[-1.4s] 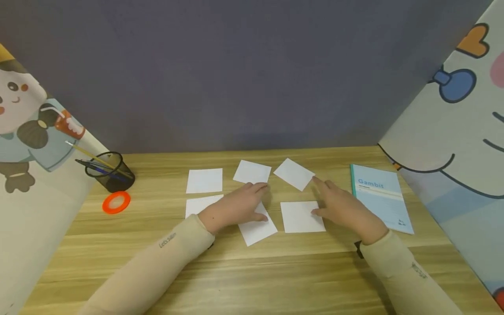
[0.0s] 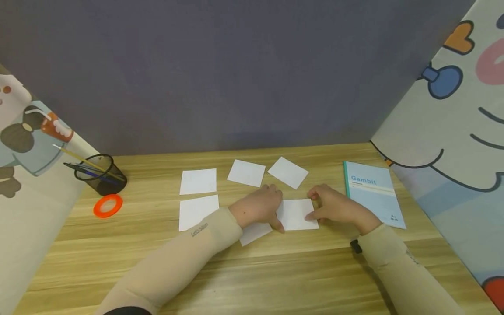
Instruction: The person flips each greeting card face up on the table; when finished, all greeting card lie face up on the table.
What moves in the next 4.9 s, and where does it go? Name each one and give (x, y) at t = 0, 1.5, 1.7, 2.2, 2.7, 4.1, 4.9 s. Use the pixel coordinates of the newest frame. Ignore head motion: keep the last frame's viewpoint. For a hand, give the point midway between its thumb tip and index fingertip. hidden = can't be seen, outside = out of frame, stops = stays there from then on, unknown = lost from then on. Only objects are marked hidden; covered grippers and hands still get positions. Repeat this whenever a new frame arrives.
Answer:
left hand: (283, 218) (283, 215) (283, 215) (283, 215) (283, 216) (291, 202) (284, 195)

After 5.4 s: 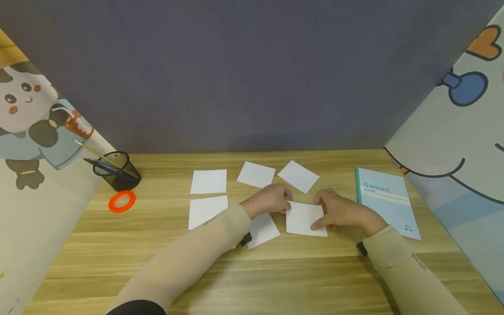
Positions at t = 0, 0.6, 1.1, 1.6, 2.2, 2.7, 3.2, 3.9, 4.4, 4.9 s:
white greeting card with red blossom print: (306, 219) (305, 219) (307, 217) (308, 211) (307, 205) (309, 198) (310, 194) stops
left hand: (293, 205) (294, 206) (295, 204) (296, 207) (297, 197) (298, 192) (299, 188) (298, 186) (298, 185) (301, 188)
right hand: (316, 217) (318, 215) (320, 211) (322, 206) (323, 199) (325, 194) (325, 192) (326, 186) (331, 189) (328, 190)

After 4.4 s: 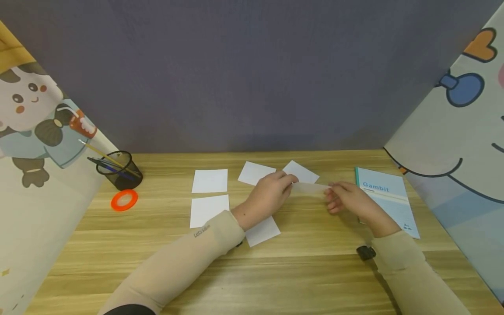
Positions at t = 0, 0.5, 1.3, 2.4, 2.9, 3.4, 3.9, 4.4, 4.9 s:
white greeting card with red blossom print: (311, 189) (313, 191) (316, 194) (316, 198) (313, 195) (312, 193) (310, 196) (307, 204) (311, 210)
left hand: (298, 184) (301, 187) (305, 197) (303, 202) (297, 190) (295, 192) (294, 190) stops
right hand: (331, 189) (328, 189) (329, 190) (329, 191) (331, 189) (331, 187) (328, 188) (323, 196) (325, 203)

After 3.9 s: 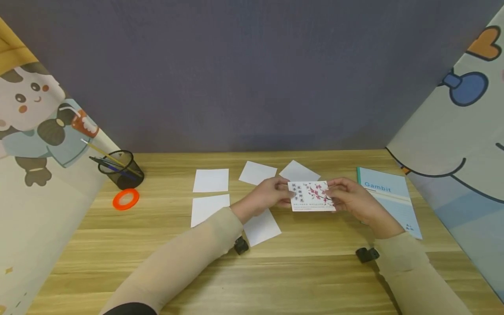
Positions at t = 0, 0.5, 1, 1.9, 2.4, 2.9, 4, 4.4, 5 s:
white greeting card with red blossom print: (311, 196) (309, 204) (312, 210) stops
left hand: (296, 190) (292, 192) (292, 189) (293, 188) (294, 189) (293, 173) (301, 171) (300, 174) (295, 171)
right hand: (329, 188) (325, 196) (327, 203) (327, 205) (326, 202) (326, 185) (321, 179) (316, 183) (314, 186)

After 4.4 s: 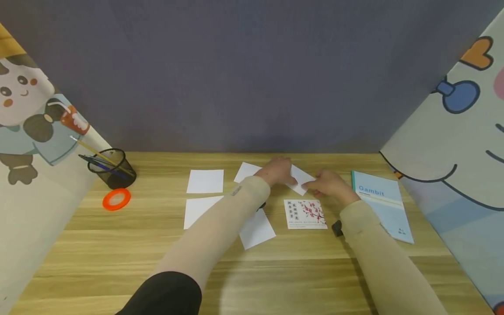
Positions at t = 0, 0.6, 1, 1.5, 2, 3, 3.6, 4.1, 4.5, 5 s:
left hand: (295, 177) (290, 174) (290, 170) (283, 168) (283, 169) (278, 169) (285, 167) stops
right hand: (312, 186) (309, 189) (310, 188) (310, 188) (311, 186) (311, 183) (312, 179) (314, 175) stops

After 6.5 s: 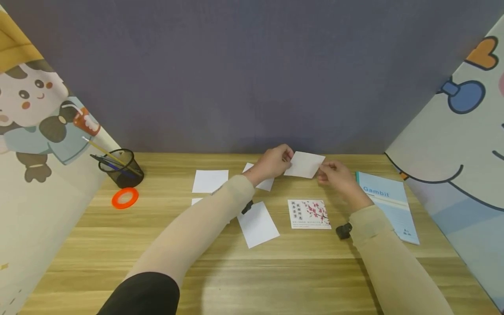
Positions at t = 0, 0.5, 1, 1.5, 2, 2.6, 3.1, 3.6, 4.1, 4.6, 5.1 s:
white greeting card with red blossom print: (305, 164) (309, 161) (312, 163) (310, 166) (310, 168) (306, 171) (305, 172) (304, 170) (304, 170) (302, 174) (302, 176)
left hand: (295, 161) (298, 159) (299, 163) (295, 167) (293, 168) (291, 168) (291, 170) (291, 161) (288, 160) (289, 166) (289, 171)

